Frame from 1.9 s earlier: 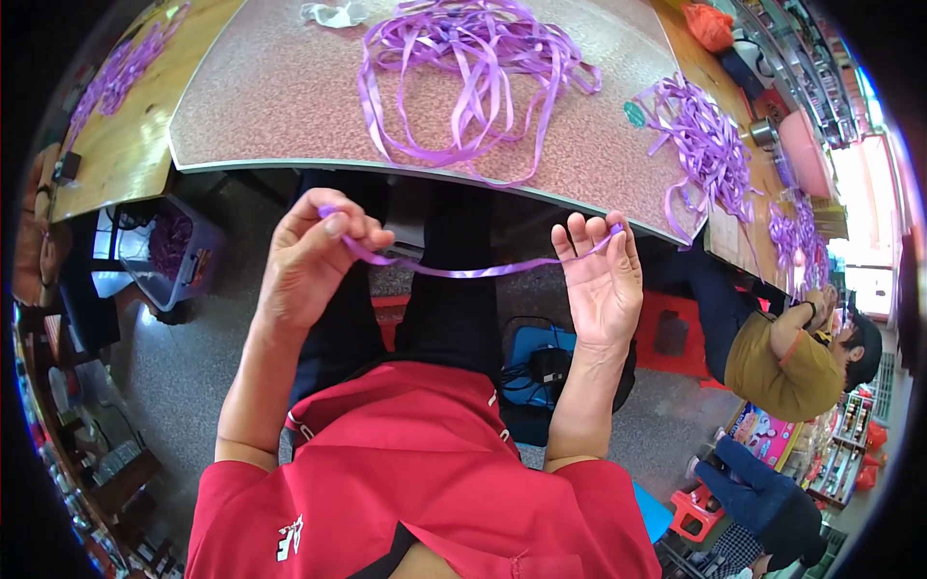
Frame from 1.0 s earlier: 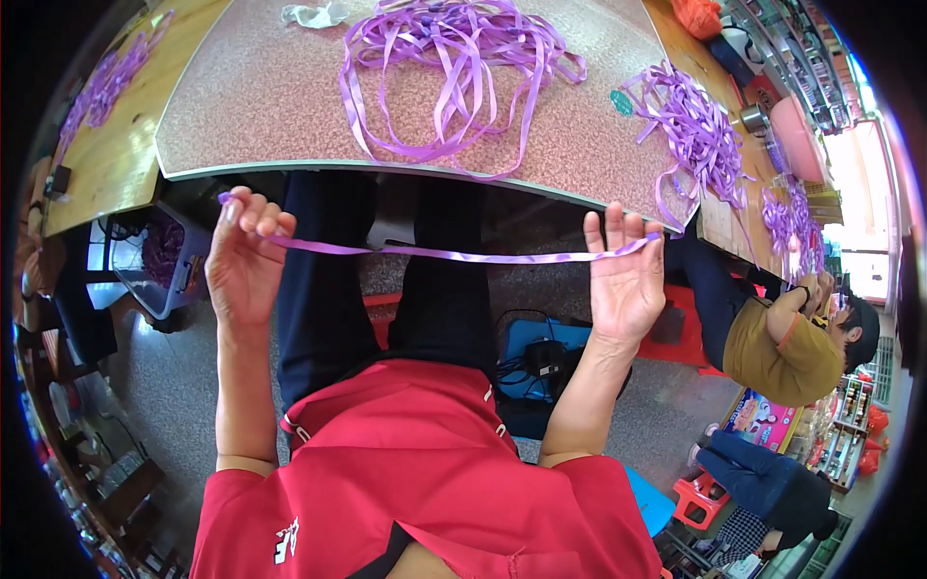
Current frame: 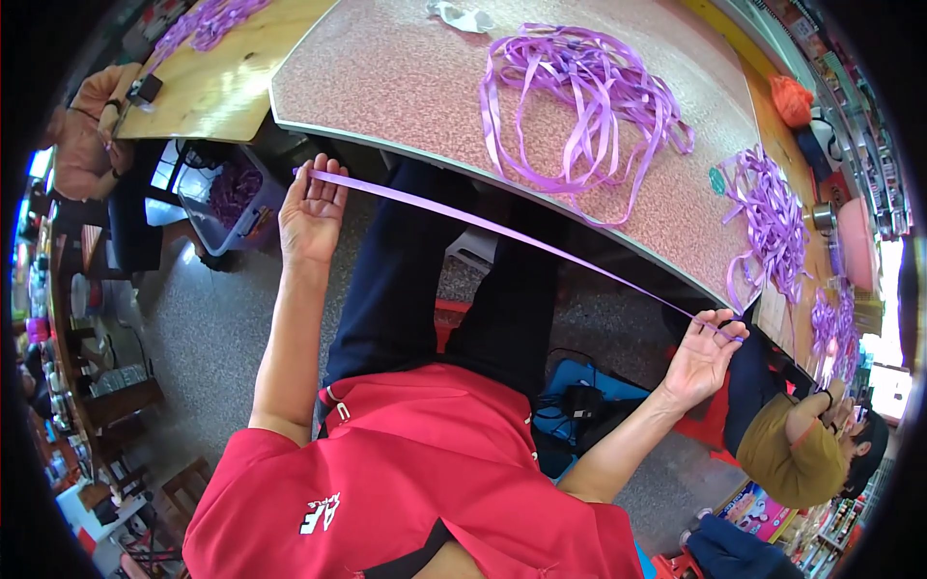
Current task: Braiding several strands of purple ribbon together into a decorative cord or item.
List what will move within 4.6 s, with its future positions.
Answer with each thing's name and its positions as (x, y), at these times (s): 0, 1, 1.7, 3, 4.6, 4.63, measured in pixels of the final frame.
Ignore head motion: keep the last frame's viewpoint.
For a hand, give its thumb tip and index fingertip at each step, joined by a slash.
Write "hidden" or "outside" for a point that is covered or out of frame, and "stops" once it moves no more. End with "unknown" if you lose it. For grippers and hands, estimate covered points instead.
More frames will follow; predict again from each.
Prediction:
purple ribbon with plastic clasp ends: (507, 233) (555, 265) (561, 272) (519, 250) (639, 128) (643, 127)
left hand: (300, 171)/(308, 161) (296, 178)/(300, 163) (292, 179)/(298, 167) (291, 173)/(298, 170) outside outside
right hand: (741, 346)/(743, 331) (748, 370)/(754, 366) (748, 371)/(756, 368) (749, 361)/(755, 345) (853, 146)/(847, 121) (832, 124)/(825, 102)

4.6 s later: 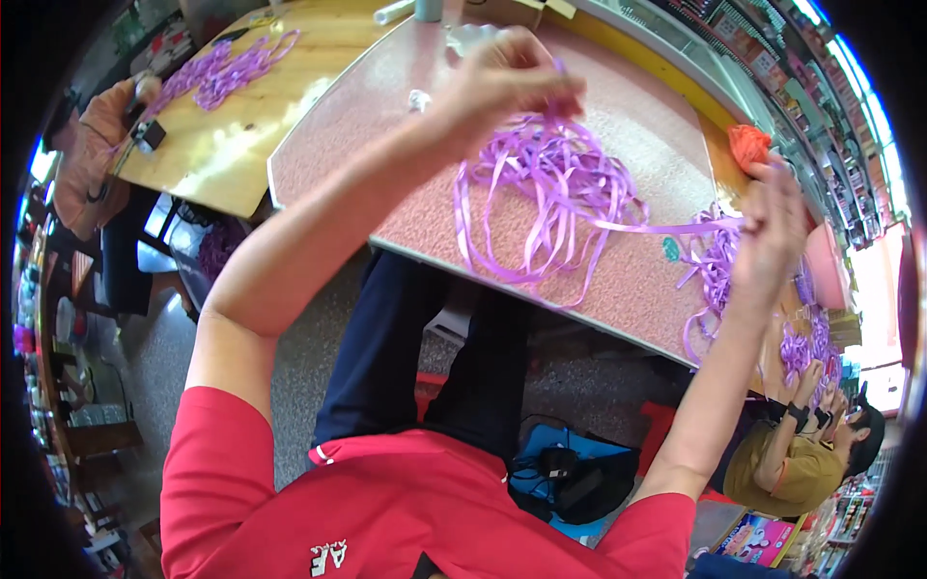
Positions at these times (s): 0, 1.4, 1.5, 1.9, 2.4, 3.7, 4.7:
purple ribbon with plastic clasp ends: (597, 223) (593, 174) (592, 173) (588, 175) (589, 179) (586, 189) (581, 189)
left hand: (574, 77)/(558, 80) (586, 170)/(587, 173) (585, 173)/(586, 173) (582, 176)/(584, 176) (579, 184)/(579, 181) (576, 195)/(578, 189) (576, 195)/(573, 191)
right hand: (777, 184)/(772, 163) (596, 181)/(593, 162) (597, 181)/(593, 162) (592, 186)/(590, 165) (595, 187)/(591, 167) (590, 197)/(597, 185) (591, 197)/(590, 189)

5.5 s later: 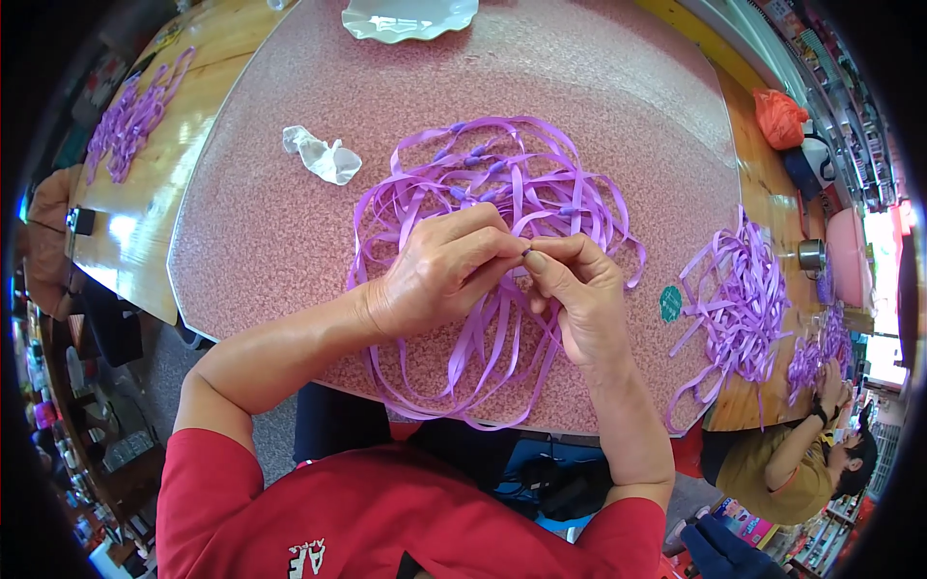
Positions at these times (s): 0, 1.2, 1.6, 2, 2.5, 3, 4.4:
purple ribbon with plastic clasp ends: (526, 256) (532, 267) (534, 258) (535, 270) (525, 297) (524, 259) (525, 270)
left hand: (507, 262)/(517, 249) (516, 275)/(519, 264) (517, 271)/(520, 256) (515, 280)/(522, 264) (518, 282)/(525, 265) (511, 266)/(510, 246) (518, 273)/(510, 270)
right hand: (536, 259)/(533, 249) (543, 278)/(546, 266) (545, 263)/(543, 254) (550, 269)/(548, 272) (541, 263)/(536, 276) (541, 263)/(538, 245) (527, 279)/(536, 261)

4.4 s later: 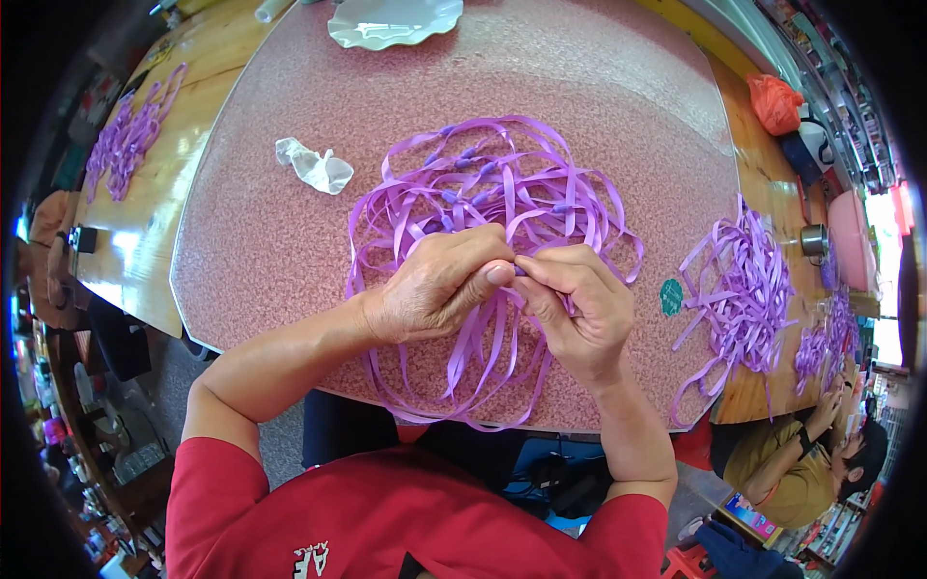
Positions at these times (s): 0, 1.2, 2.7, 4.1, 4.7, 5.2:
left hand: (511, 273)/(504, 271) (507, 256)/(500, 263) (515, 274)/(510, 281) (521, 288)/(510, 302) (516, 307)/(505, 291) (509, 302)/(503, 283)
right hand: (521, 279)/(529, 261) (541, 265)/(535, 240) (530, 281)/(534, 258) (534, 295)/(534, 285) (526, 304)/(529, 277) (525, 292)/(523, 272)

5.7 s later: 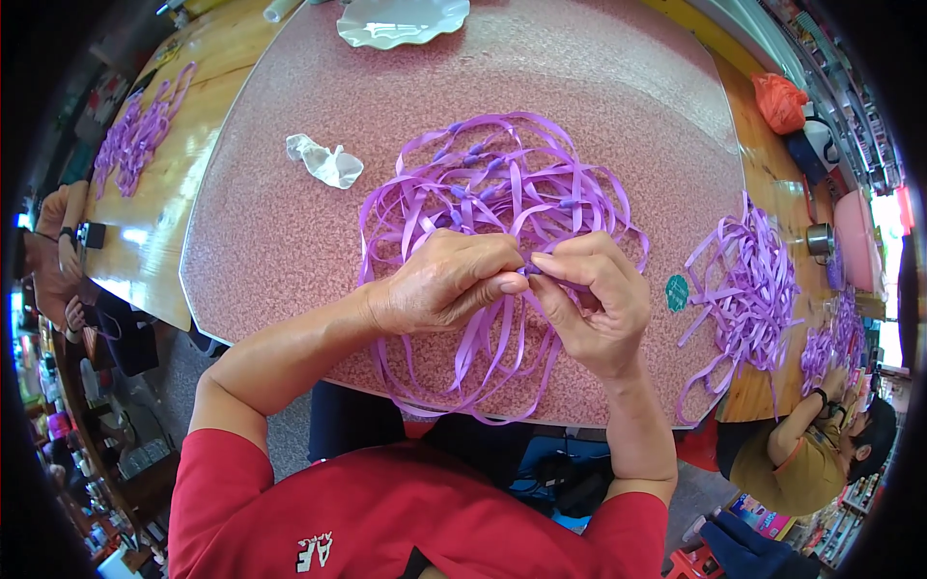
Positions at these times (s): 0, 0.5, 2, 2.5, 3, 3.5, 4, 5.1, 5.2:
purple ribbon with plastic clasp ends: (529, 269) (527, 269) (531, 280) (529, 288) (528, 268) (535, 258) (535, 240) (536, 249) (536, 250)
left hand: (521, 293)/(509, 276) (519, 288)/(512, 273) (523, 299)/(519, 282) (521, 305)/(509, 285) (523, 282)/(519, 281) (531, 251)/(532, 258) (520, 243)/(525, 236) (523, 253)/(527, 248) (523, 254)/(527, 248)
right hand: (536, 274)/(543, 260) (534, 282)/(543, 266) (542, 292)/(548, 280) (545, 292)/(540, 283) (536, 283)/(536, 265) (545, 258)/(546, 243) (552, 254)/(544, 230) (549, 262)/(548, 241) (549, 261)/(548, 242)

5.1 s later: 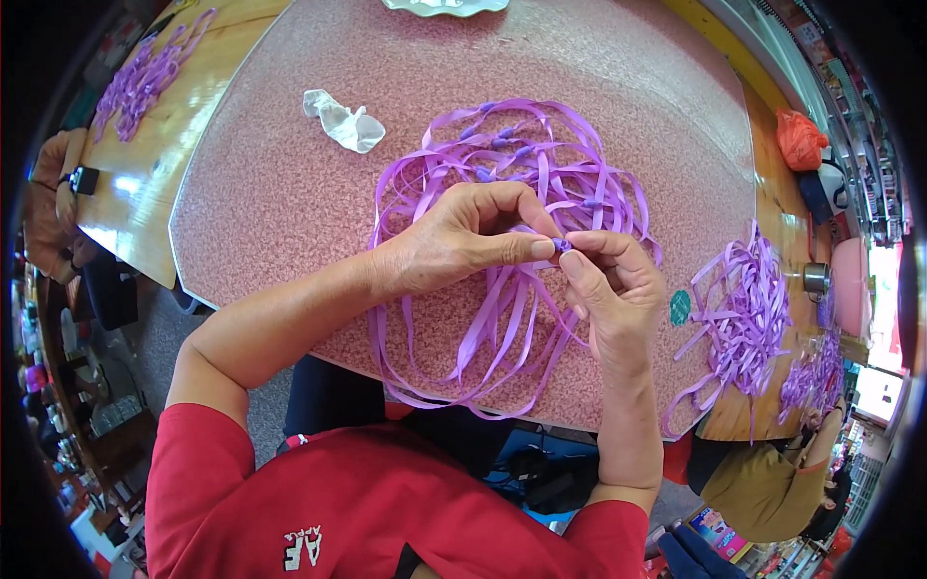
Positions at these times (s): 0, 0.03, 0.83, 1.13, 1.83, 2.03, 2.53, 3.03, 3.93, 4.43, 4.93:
right hand: (571, 260)/(572, 239) (571, 260)/(572, 240) (584, 258)/(581, 238) (578, 258)/(574, 238) (572, 257)/(577, 242) (571, 264)/(579, 245) (579, 258)/(579, 245) (585, 258)/(583, 244) (568, 266)/(576, 249) (565, 271)/(565, 257) (569, 257)/(566, 242)

